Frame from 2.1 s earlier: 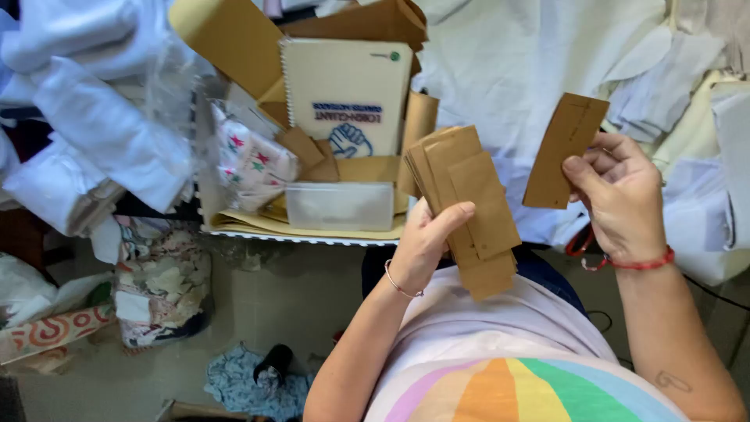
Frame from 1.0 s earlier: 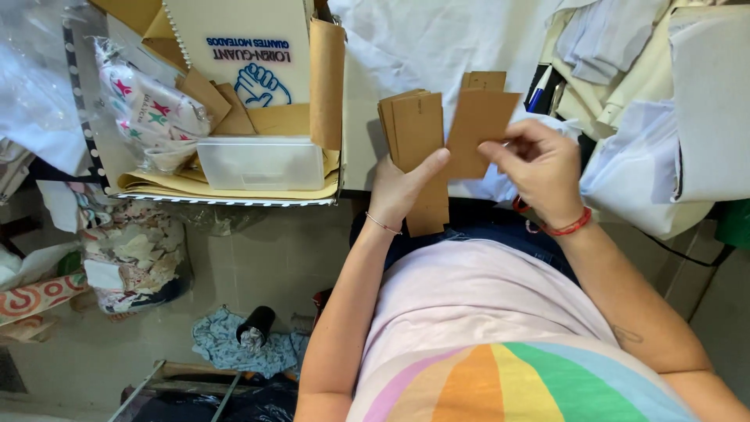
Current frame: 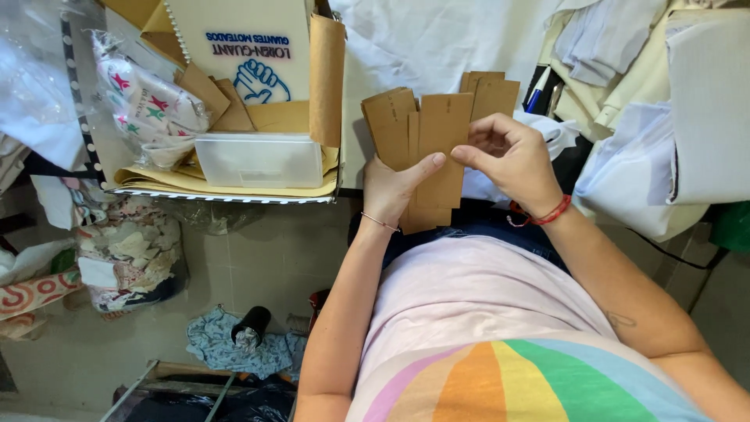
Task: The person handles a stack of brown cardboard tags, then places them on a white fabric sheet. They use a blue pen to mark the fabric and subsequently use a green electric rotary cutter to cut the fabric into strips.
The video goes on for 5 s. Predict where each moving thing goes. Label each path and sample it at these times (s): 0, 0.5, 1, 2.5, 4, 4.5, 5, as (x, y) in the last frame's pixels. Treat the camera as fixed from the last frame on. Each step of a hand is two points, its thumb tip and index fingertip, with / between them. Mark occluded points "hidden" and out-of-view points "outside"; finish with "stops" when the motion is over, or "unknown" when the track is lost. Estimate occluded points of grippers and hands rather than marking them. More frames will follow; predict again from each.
stack of brown cardboard tags: (416, 152) (437, 157) (445, 148) (442, 149) (433, 135) (438, 133) (430, 139)
left hand: (454, 153)/(422, 130) (438, 152)/(429, 141) (426, 135)/(426, 132) (453, 146)/(431, 131) (406, 145)/(394, 120) (419, 150)/(391, 130) (408, 143)/(387, 130)
right hand: (453, 147)/(465, 134) (455, 155)/(457, 141) (477, 130)/(478, 124) (469, 138)/(468, 126) (472, 116)/(471, 96) (463, 107)/(472, 88) (459, 127)/(459, 112)

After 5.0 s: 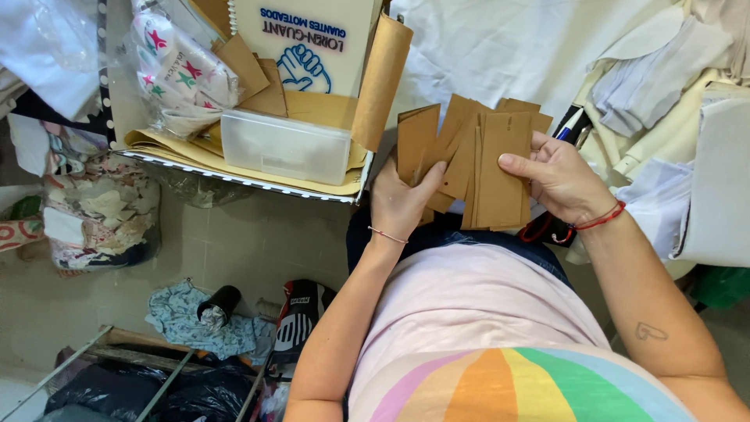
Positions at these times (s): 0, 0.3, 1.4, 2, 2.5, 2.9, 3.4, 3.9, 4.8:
stack of brown cardboard tags: (469, 162) (484, 141) (469, 151) (498, 167) (515, 168) (563, 210) (541, 191) (477, 156) (540, 187)
left hand: (449, 163)/(426, 145) (426, 164)/(408, 157) (437, 143)/(416, 129) (478, 179)/(478, 173) (488, 189)/(478, 179) (527, 217)/(533, 201) (490, 170)/(478, 155) (482, 171)/(473, 157) (495, 181)/(483, 156)
right hand: (499, 155)/(500, 140) (519, 127)/(526, 97) (516, 156)/(489, 129) (532, 148)/(526, 153) (613, 181)/(601, 167) (581, 204)/(562, 179) (619, 261)/(606, 250) (668, 200)/(716, 185) (583, 244)/(575, 247)

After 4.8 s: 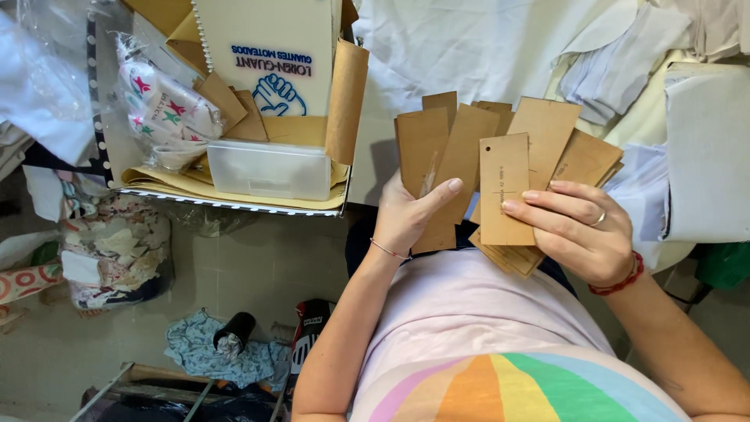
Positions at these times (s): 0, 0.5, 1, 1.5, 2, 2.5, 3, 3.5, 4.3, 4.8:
stack of brown cardboard tags: (498, 182) (480, 183) (507, 182) (489, 181) (485, 173) (489, 164) (493, 192) (516, 191) (467, 167) (468, 166)
left hand: (457, 180)/(447, 158) (463, 184)/(453, 166) (423, 164)/(423, 160) (462, 176)/(452, 161) (444, 163)/(453, 149) (444, 159)/(440, 143) (452, 179)/(477, 188) (460, 196)/(452, 172) (459, 170)/(463, 148) (483, 172)/(465, 155)
right hand: (539, 232)/(537, 236) (507, 185)/(497, 158) (556, 213)/(545, 212) (532, 169)/(528, 136) (508, 165)/(502, 140) (535, 159)/(526, 131) (546, 164)/(518, 141) (534, 174)/(505, 139) (504, 146)/(498, 127) (492, 173)/(500, 152)

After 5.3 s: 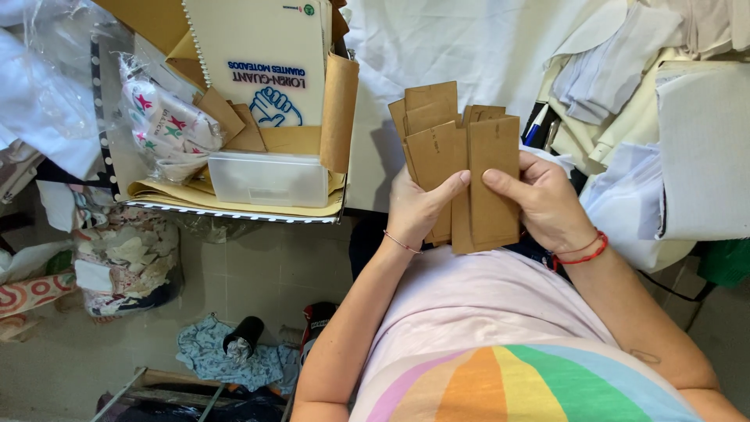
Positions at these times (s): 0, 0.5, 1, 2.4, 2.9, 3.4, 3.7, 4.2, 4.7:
stack of brown cardboard tags: (461, 170) (460, 166) (458, 168) (480, 173) (426, 149) (432, 149) (435, 155) (347, 127) (438, 164)
long brown cardboard tag: hidden hidden hidden (446, 162) (463, 159) (473, 162) (481, 163) (463, 118) (419, 116)
brown cardboard tag with hole: hidden hidden hidden hidden (404, 155) (421, 159) (395, 137) (372, 161) (423, 192)
left hand: (471, 170)/(451, 155) (464, 171)/(444, 152) (463, 172)/(443, 148) (423, 157)/(409, 138) (433, 156)/(418, 140) (451, 155)/(435, 145) (438, 133)/(419, 124) (355, 147)/(344, 120) (422, 163)/(385, 128)
right hand: (487, 172)/(488, 157) (481, 167)/(483, 159) (483, 167)/(487, 153) (571, 235)/(569, 229) (619, 193)/(651, 188) (533, 200)/(540, 185) (526, 267)/(505, 255) (509, 157)/(516, 137) (506, 161)/(480, 134)

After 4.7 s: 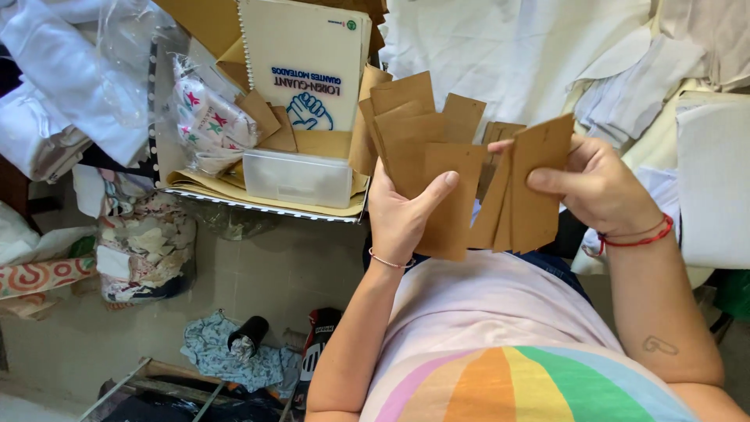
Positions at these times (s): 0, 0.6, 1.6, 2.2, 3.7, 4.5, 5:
stack of brown cardboard tags: (463, 176) (386, 136) (363, 159) (359, 152) (230, 317) hidden hidden
brown cardboard tag with hole: (449, 199) (522, 167) (471, 154) hidden hidden hidden hidden
polka-dot box of supplies: (267, 117) (267, 117) (267, 117) (267, 117) (183, 311) (195, 113) (173, 114)
left hand: (451, 172)/(418, 138) (414, 153)/(382, 134) (373, 160)/(363, 141) (267, 228)/(290, 184) (178, 377)/(178, 366) (173, 174)/(186, 164) (190, 244)/(187, 235)
right hand: (530, 177)/(506, 150) (575, 213)/(565, 220) (511, 203)/(497, 197) (354, 171)/(384, 105) (254, 310)/(250, 287) (232, 118)/(241, 117) (246, 181)/(246, 174)

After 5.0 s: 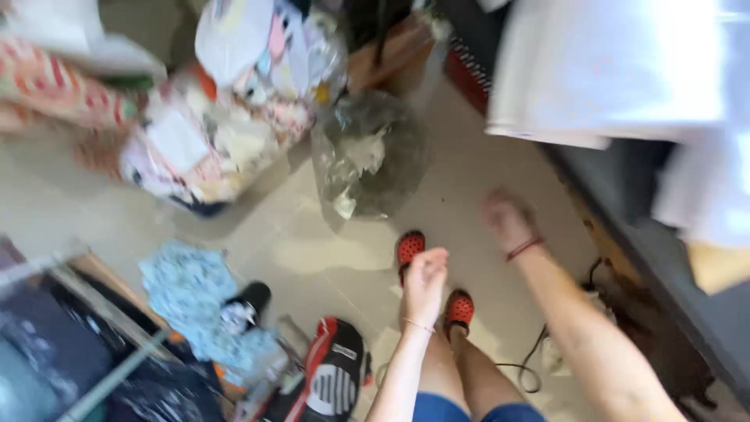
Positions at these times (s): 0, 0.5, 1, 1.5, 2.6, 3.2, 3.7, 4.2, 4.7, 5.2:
left hand: (442, 270)/(440, 252) (636, 358)/(651, 341) outside outside outside outside outside outside outside outside
right hand: (491, 206)/(491, 196) outside outside outside outside outside outside outside outside outside

